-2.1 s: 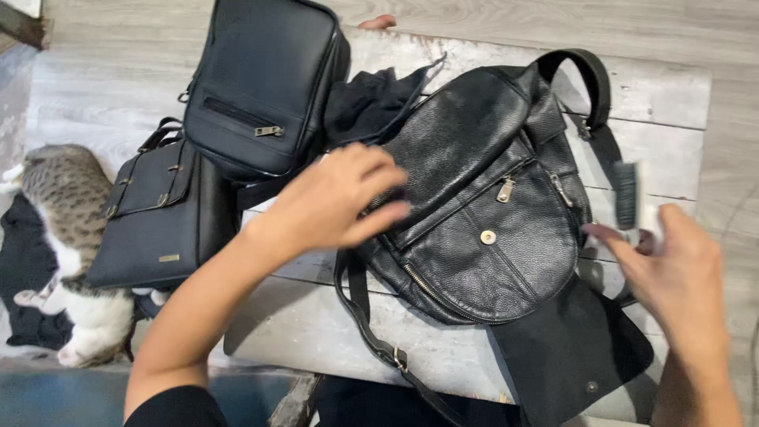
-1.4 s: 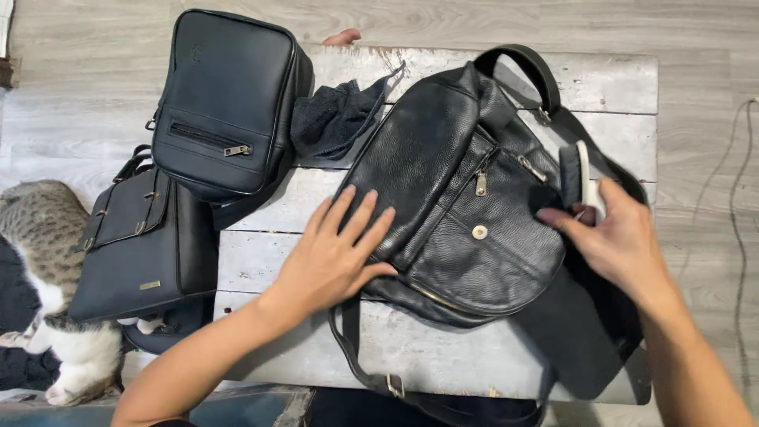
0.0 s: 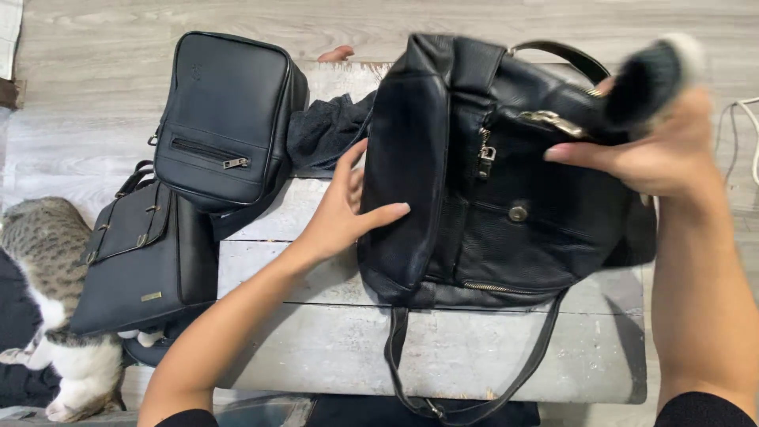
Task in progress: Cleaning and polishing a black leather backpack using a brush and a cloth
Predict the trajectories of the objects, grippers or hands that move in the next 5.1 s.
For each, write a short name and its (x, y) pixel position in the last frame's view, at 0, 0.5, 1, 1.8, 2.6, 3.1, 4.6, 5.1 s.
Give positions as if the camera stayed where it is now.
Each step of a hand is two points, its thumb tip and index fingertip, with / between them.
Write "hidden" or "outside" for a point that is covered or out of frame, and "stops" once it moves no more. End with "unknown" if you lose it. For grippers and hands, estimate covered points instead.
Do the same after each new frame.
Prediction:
black leather backpack: (492, 178) (493, 81) (552, 220) (451, 219) (458, 229) (477, 223) (449, 242) (448, 242)
white-handled brush: (652, 81) hidden hidden (521, 326) (565, 328) (582, 312) (659, 330) (612, 318)
dark cloth: (328, 134) (328, 134) (328, 134) (328, 134) (340, 106) (345, 71) (362, 93) (362, 93)
left hand: (401, 210)/(371, 141) (413, 134)/(352, 67) (425, 240)/(413, 264) (378, 211)/(385, 214) (310, 149)/(351, 92) (340, 110)/(359, 65) (349, 413)/(358, 394) (398, 339)/(393, 326)

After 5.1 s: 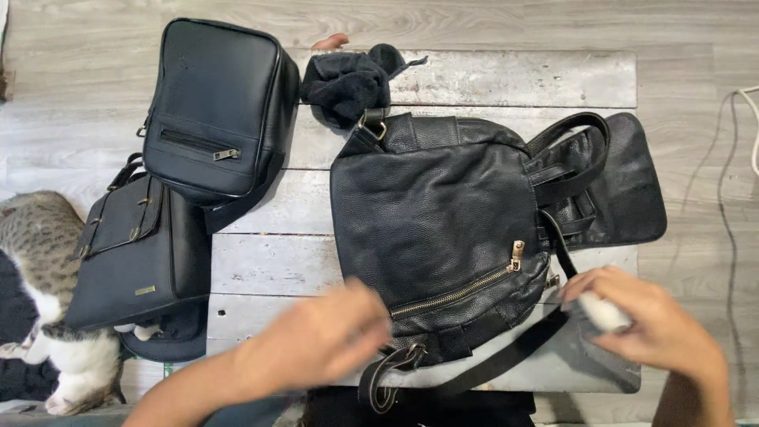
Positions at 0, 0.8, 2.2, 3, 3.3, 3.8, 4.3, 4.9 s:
black leather backpack: (439, 235) (426, 218) (413, 228) (410, 219) (409, 213) (404, 200) stops
white-handled brush: (602, 311) (567, 195) (657, 170) (561, 33) (552, 34) (485, 145) (449, 140) (438, 147)
dark cloth: (347, 84) (347, 84) (424, 102) (561, 86) (550, 88) (565, 89) stops
left hand: (384, 334)/(380, 321) (352, 218)/(320, 212) (425, 139)/(436, 61) (355, 164)/(318, 155) (349, 150)/(321, 143) (345, 144)/(309, 109) (427, 204)/(420, 140) (416, 191)/(418, 153)
right hand: (581, 334)/(568, 304) (528, 221)/(543, 221) (550, 208)/(566, 187) (561, 107)/(583, 64) (552, 106)/(579, 60) (460, 178)/(502, 153) (436, 190)/(473, 154) (430, 187)/(465, 155)

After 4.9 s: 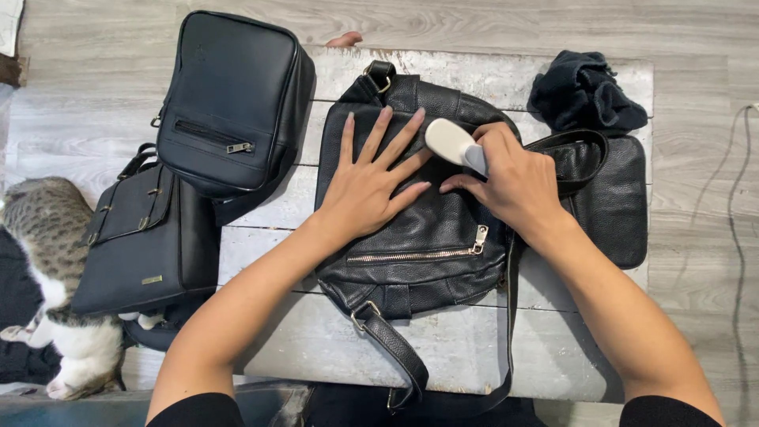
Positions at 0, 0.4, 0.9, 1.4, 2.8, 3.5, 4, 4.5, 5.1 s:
black leather backpack: (419, 196) (415, 197) (414, 182) (415, 174) (400, 173) stops
white-handled brush: (454, 144) (461, 132) (471, 126) (466, 136) (345, 185) (356, 132) (351, 148) (357, 211) (385, 139)
left hand: (431, 187)/(434, 149) (376, 154)/(344, 92) (346, 126)/(328, 105) (361, 150)/(345, 100) (267, 111)/(341, 90) stops
right hand: (444, 184)/(482, 153) (442, 183)/(487, 148) (447, 179)/(493, 144) (460, 161)/(496, 143) (383, 199)/(366, 189) (391, 159)/(370, 137) (384, 175)/(366, 158) (394, 228)/(375, 216) (419, 171)/(400, 151)

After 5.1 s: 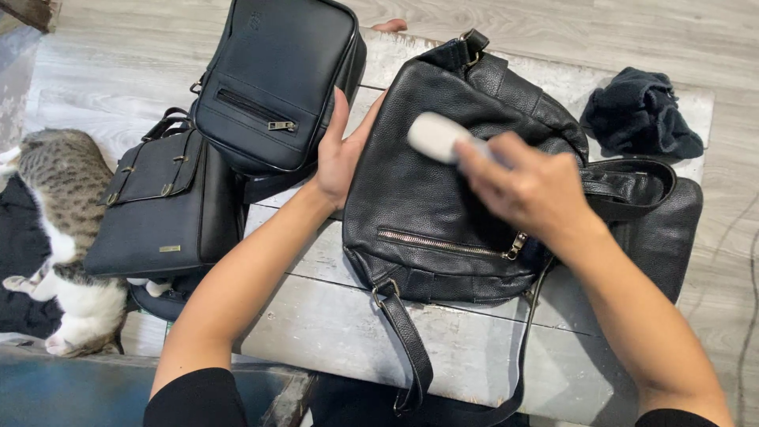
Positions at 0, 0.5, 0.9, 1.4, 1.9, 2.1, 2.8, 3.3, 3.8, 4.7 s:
white-handled brush: (444, 139) (456, 115) (438, 139) (433, 181) (445, 192) (466, 133) (448, 197) (452, 195) (475, 159) (486, 157)
left hand: (336, 96)/(406, 83) (337, 93)/(408, 81) (342, 97)/(406, 83) (344, 98)/(405, 82) (360, 103)/(406, 85) (381, 115)/(409, 92) (388, 123)/(406, 92) (388, 124)/(404, 93) (413, 146)/(415, 135) (422, 165)/(406, 87)
right hand: (474, 177)/(458, 154) (486, 146)/(474, 127) (469, 163)/(453, 146) (469, 199)/(451, 184) (481, 212)/(461, 197) (490, 166)/(480, 143) (482, 224)/(465, 212) (480, 223)/(462, 205) (501, 189)/(488, 169) (512, 190)/(499, 169)

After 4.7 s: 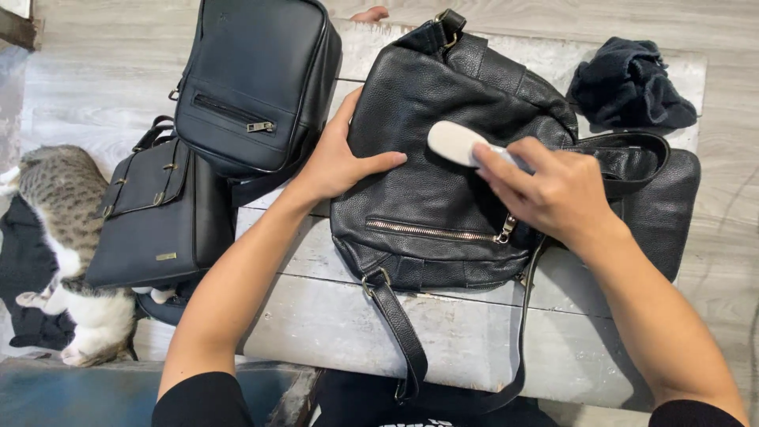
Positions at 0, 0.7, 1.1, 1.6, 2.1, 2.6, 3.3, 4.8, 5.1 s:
white-handled brush: (464, 145) (458, 147) (445, 89) (442, 94) (462, 113) (469, 145) (439, 225) (448, 246) (408, 232)
right hand: (492, 176)/(477, 155) (493, 167)/(475, 151) (472, 116)/(460, 97) (464, 117)/(457, 100) (487, 141)/(475, 123) (508, 173)/(492, 160) (474, 238)/(453, 228) (486, 270)/(466, 255) (437, 253)/(420, 229)

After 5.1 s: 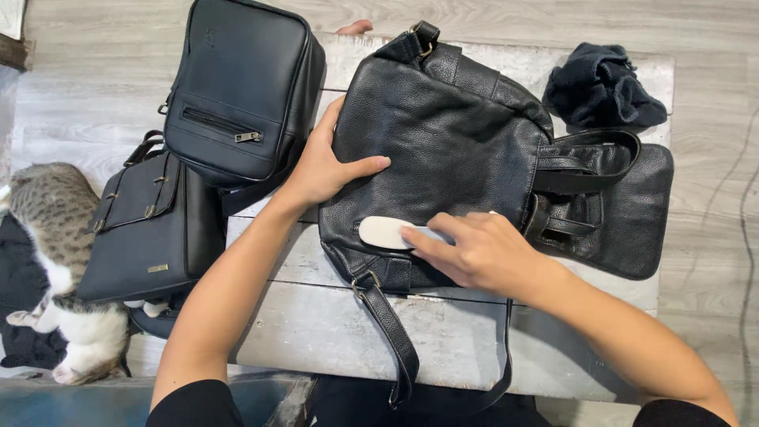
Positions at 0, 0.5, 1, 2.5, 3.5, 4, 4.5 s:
black leather backpack: (433, 168) (426, 148) (435, 148) (434, 149) (438, 141) (443, 136) (447, 136)
white-handled brush: (393, 232) (431, 208) (449, 220) (448, 224) (448, 168) (424, 212) (416, 204)
black zippered crossbody bag: (242, 90) (242, 90) (242, 90) (297, 94) (292, 84) stops
left hand: (387, 161)/(364, 97) (382, 134)/(354, 61) (404, 147)/(365, 67) (296, 70)/(243, 72) (376, 108)/(342, 111) (371, 91)/(345, 106) (377, 95)/(349, 109)
right hand: (421, 252)/(404, 229) (465, 224)/(440, 203) (482, 241)/(454, 214) (481, 245)/(452, 218) (478, 198)/(466, 160) (452, 232)/(441, 202) (438, 226)/(432, 192)

